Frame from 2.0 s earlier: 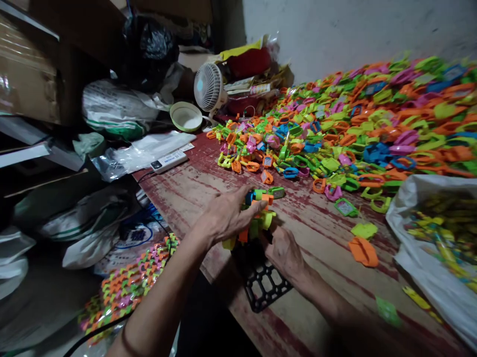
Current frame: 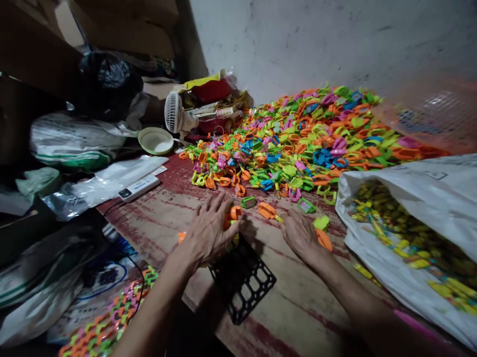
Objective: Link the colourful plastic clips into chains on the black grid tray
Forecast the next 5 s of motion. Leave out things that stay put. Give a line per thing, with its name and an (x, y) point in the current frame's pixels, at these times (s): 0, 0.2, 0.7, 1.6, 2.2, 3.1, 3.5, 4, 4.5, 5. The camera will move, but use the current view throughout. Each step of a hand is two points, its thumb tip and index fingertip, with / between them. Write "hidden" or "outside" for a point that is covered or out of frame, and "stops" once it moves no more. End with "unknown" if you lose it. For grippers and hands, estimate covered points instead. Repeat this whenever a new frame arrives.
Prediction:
black grid tray: (241, 279) (242, 278) (242, 276) (240, 278) (241, 278) (238, 282) (242, 278) (241, 279) (240, 278) (242, 267)
orange plastic clip: (267, 210) (266, 206) (254, 219) (245, 223) (251, 220) (258, 213) stops
left hand: (239, 220)/(235, 204) (239, 218)/(241, 198) (240, 219)/(242, 208) (240, 229)/(243, 206) (242, 220)/(244, 207) (233, 203)/(238, 199) (238, 213)/(242, 202) (243, 220)/(243, 206) (241, 219)/(242, 211) (239, 217)/(244, 203)
right hand: (283, 223)/(281, 222) (274, 220)/(272, 218) (248, 233)/(248, 237) (243, 236)/(242, 236) (245, 234)/(247, 236) (235, 243)/(232, 244) (237, 241)/(231, 247) (248, 261)/(238, 256) (251, 240)/(243, 238) (297, 190)/(301, 195)

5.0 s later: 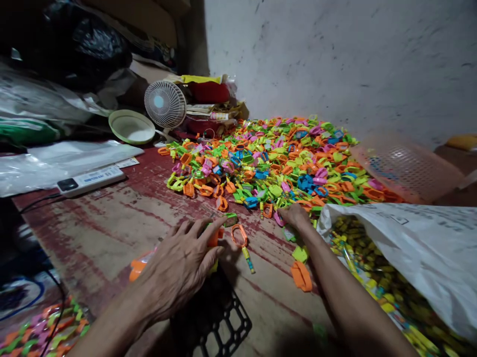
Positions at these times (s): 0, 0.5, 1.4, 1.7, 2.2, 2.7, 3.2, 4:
black grid tray: (211, 317) (207, 336) (209, 334) (208, 336) (202, 335) (197, 330) (212, 329) (211, 324)
left hand: (217, 245)/(225, 225) (220, 245)/(225, 230) (217, 247)/(226, 232) (222, 253)/(227, 233) (229, 244)/(233, 240) (222, 235)/(236, 225) (167, 204)/(170, 187) (171, 306)/(178, 298)
right hand: (279, 212)/(282, 219) (294, 207)/(294, 210) (220, 265)/(215, 264) (220, 265)/(213, 264) (223, 269)/(212, 254) unknown

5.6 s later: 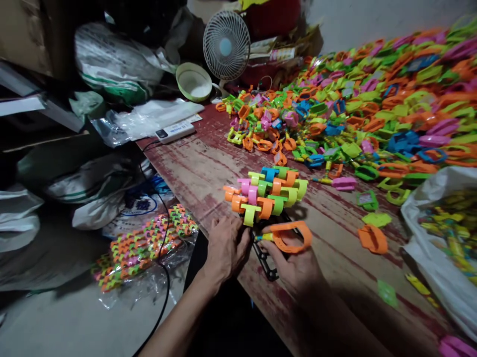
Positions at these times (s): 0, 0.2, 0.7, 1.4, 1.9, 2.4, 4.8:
black grid tray: (270, 250) (280, 247) (272, 251) (274, 247) (289, 226) (291, 227) (302, 234)
orange plastic clip: (289, 237) (277, 241) (286, 237) (258, 232) (270, 215) (270, 215) hidden
left hand: (246, 229)/(249, 229) (246, 229)/(249, 230) (245, 234)/(251, 231) (242, 249)/(252, 231) (263, 219)/(284, 192) (262, 220)/(274, 199) (284, 221)/(294, 182)
right hand: (266, 240)/(263, 234) (261, 240)/(258, 231) (265, 241)/(268, 235) (259, 243)/(250, 232) (282, 242)/(264, 238) (312, 156)/(304, 159) (259, 248)/(251, 234)

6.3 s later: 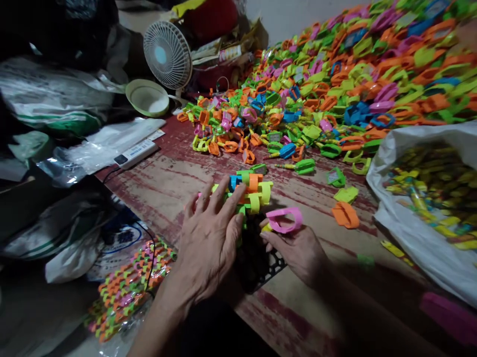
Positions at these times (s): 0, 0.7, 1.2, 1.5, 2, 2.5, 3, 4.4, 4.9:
black grid tray: (257, 256) (245, 267) (252, 260) (264, 253) (260, 258) (257, 264) (253, 265) (265, 258) (266, 261)
pink plastic clip: (284, 220) (255, 222) (248, 219) (243, 217) (243, 217) (243, 217) (243, 217) hidden hidden
green plastic clip: (305, 167) (305, 167) (305, 167) (309, 160) (286, 184) (277, 197) (266, 214) hidden hidden
blue plastic clip: (287, 151) (287, 151) (287, 151) (287, 151) (287, 151) (287, 151) (287, 151) (294, 205) (278, 204)
left hand: (237, 212)/(243, 185) (240, 213)/(240, 184) (255, 211)/(247, 182) (249, 212)/(246, 183) (253, 209)/(256, 178) (254, 210)/(253, 178) (268, 219)/(264, 183) (275, 209)/(271, 170) (261, 200)/(272, 180)
right hand: (260, 233)/(258, 231) (251, 233)/(243, 233) unknown

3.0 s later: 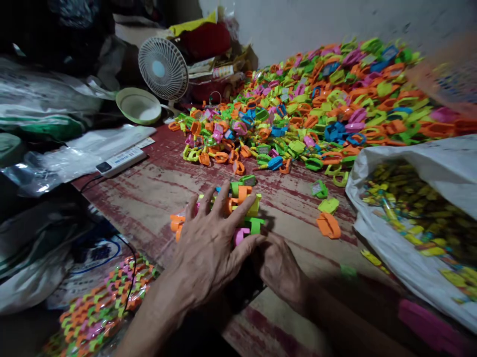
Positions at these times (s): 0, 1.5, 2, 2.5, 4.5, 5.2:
black grid tray: (242, 281) (254, 273) (256, 276) hidden (252, 272) (252, 273)
blue plastic clip: (275, 163) (283, 217) (269, 215) (254, 199) stops
left hand: (257, 231)/(254, 196) (264, 221)/(260, 183) (251, 213)/(261, 192) (248, 220)/(262, 197) (252, 212)/(259, 193) (255, 214)/(260, 196)
right hand: (254, 243)/(237, 239) (272, 234)/(275, 245) (277, 239)/(279, 244) (262, 173)/(261, 181) (260, 231)/(257, 232) (265, 234)/(249, 229)

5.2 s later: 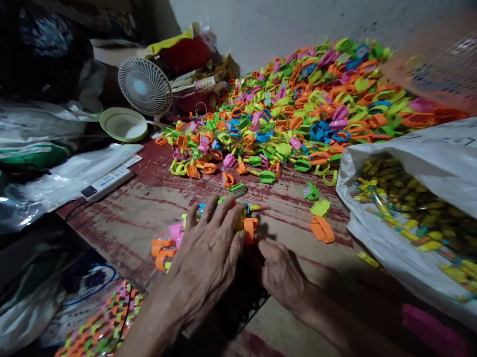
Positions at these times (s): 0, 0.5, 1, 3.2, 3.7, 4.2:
black grid tray: (240, 297) (243, 306) (238, 294) (232, 294) (233, 268) (233, 269)
blue plastic clip: (245, 209) (245, 209) hidden hidden (284, 216) (251, 268)
orange plastic clip: (250, 230) hidden hidden (237, 212) stops
left hand: (239, 231)/(246, 208) (247, 238)/(269, 223) (249, 234)/(261, 223) (197, 293)/(206, 285) (202, 274)/(207, 274) (215, 291)/(210, 268)
right hand: (255, 248)/(239, 244) (254, 253)/(239, 233) (254, 252)/(242, 250) unknown

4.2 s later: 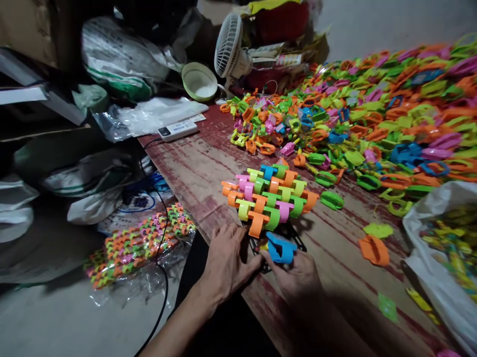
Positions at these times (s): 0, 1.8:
blue plastic clip: (280, 249) (251, 236)
right hand: (264, 252)/(263, 252) (309, 150)/(303, 150)

